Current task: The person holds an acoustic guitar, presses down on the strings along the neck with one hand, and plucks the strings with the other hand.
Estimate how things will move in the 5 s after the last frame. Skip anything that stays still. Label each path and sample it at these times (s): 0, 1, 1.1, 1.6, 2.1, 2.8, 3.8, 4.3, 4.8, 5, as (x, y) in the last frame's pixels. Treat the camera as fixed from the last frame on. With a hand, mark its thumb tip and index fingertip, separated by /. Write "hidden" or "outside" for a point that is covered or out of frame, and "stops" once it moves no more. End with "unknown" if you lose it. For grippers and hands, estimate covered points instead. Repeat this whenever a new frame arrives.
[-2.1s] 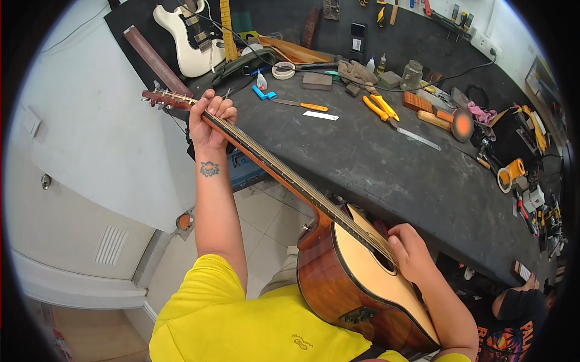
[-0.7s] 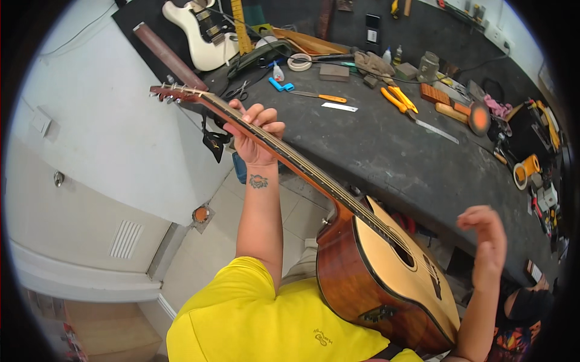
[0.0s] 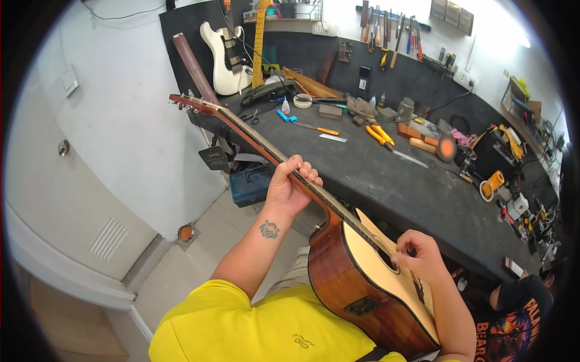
acoustic guitar with light top and brown sides: (352, 241) (356, 245) (355, 243) (344, 241) (352, 224) (342, 242) (361, 216) (361, 216) (361, 223) (359, 225)
left hand: (293, 159)/(298, 166) (224, 115)/(235, 114) (223, 115)/(233, 116) (233, 114)/(239, 115) (236, 111)/(242, 108) (247, 113)/(250, 110) (268, 145)/(280, 134) (267, 139)/(281, 131) (275, 144)/(295, 143) (272, 145)/(293, 145)
right hand: (401, 253)/(403, 247) (402, 254)/(403, 249) (402, 256)/(403, 250) (441, 232)/(449, 230) (392, 232)/(391, 235) (417, 224)/(417, 222) (401, 228)/(403, 226) (399, 237)/(402, 235) (400, 230)/(399, 232) (398, 231)/(398, 231)

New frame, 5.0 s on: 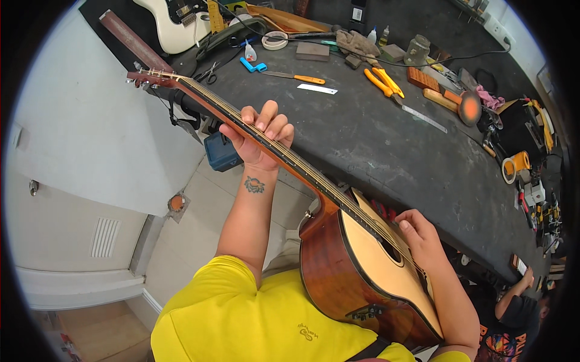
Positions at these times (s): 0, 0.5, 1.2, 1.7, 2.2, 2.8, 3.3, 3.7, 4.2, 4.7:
left hand: (218, 127)/(246, 122) (214, 116)/(233, 99) (212, 88)/(218, 95) (217, 89)/(222, 89) (207, 91)/(219, 94) (208, 106)/(222, 92) (223, 95)/(224, 99) (223, 94)/(225, 98) (213, 85)/(226, 89) (214, 86)/(226, 92)
right hand: (401, 224)/(401, 221) (399, 243)/(403, 237) (405, 227)/(406, 219) (398, 240)/(402, 232) (407, 236)/(413, 236) (403, 237)/(411, 234) (406, 240)/(416, 244) (398, 241)/(406, 243) (406, 248)/(411, 249) (407, 248)/(410, 249)

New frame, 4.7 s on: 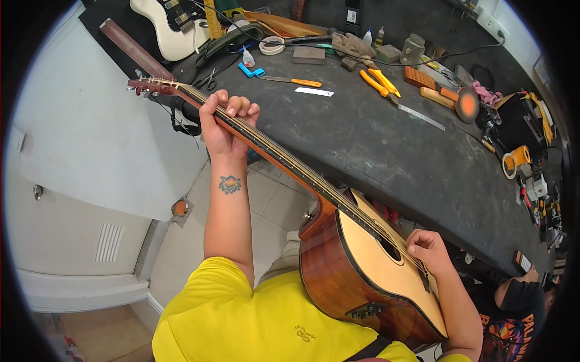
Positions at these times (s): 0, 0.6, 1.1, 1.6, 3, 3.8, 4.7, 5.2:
left hand: (212, 92)/(224, 97) (199, 112)/(223, 109) (198, 117)/(226, 115) (208, 119)/(233, 112) (220, 133)/(242, 124) (220, 133)/(241, 121) (204, 119)/(230, 117) (200, 117)/(225, 110)
right hand: (407, 247)/(411, 248) (409, 245)/(422, 248) (399, 245)/(406, 246) (401, 242)/(406, 244) (398, 242)/(405, 241) (398, 242)/(403, 244) (403, 239)/(410, 246) (402, 241)/(406, 238)

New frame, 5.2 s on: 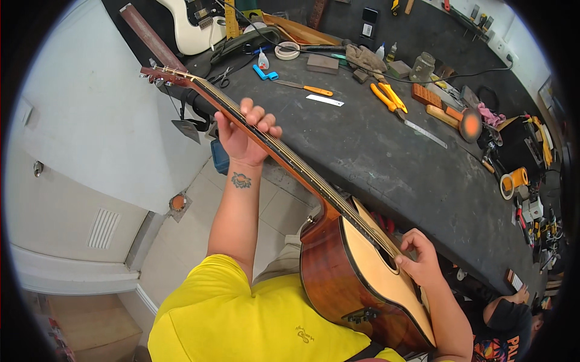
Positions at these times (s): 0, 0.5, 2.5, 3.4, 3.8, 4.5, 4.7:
left hand: (214, 112)/(240, 108) (202, 75)/(213, 75) (201, 81)/(218, 90) (211, 79)/(219, 92) (207, 82)/(222, 91) (199, 106)/(218, 91) (192, 92)/(212, 78)

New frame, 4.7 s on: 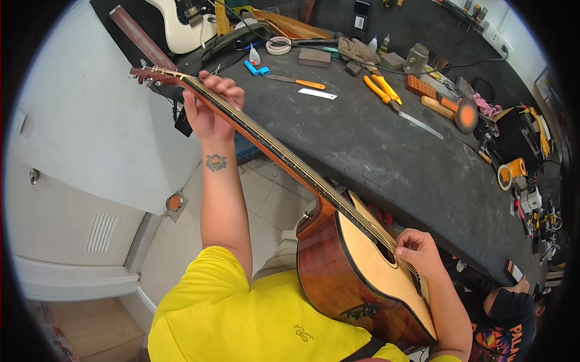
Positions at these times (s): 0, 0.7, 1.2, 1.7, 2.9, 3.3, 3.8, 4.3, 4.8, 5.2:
left hand: (183, 90)/(202, 76) (208, 121)/(229, 109) (223, 133)/(240, 121) (227, 132)/(245, 121) (228, 135)/(246, 119) (225, 133)/(246, 118) (191, 96)/(210, 75) (192, 81)/(203, 77) (192, 90)/(206, 78) (213, 123)/(232, 112)
right hand: (394, 248)/(399, 247) (393, 245)/(397, 247) (395, 247)/(402, 247) (392, 246)/(400, 249) (400, 234)/(405, 239) (399, 240)/(401, 236) (393, 247)/(399, 247) (392, 247)/(398, 248) (397, 244)/(405, 249) (392, 245)/(398, 247)

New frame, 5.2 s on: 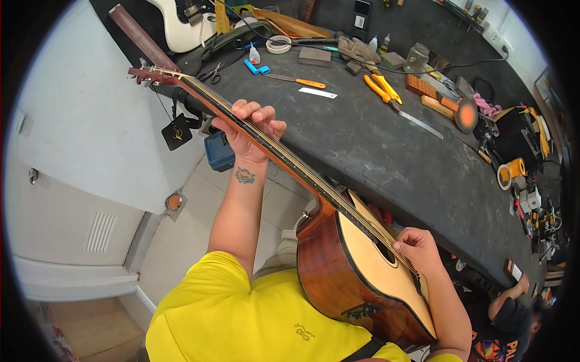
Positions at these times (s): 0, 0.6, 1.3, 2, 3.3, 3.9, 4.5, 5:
left hand: (213, 122)/(232, 110) (183, 84)/(204, 69) (193, 79)/(208, 82) (198, 80)/(212, 87) (193, 85)/(210, 90) (187, 87)/(211, 91) (189, 86)/(210, 92) (193, 86)/(213, 91)
right hand: (392, 244)/(398, 247) (392, 242)/(397, 245) (409, 238)/(420, 251) (391, 241)/(403, 244) (391, 238)/(404, 243) (389, 252)/(404, 247) (400, 239)/(408, 247) (395, 241)/(399, 235)

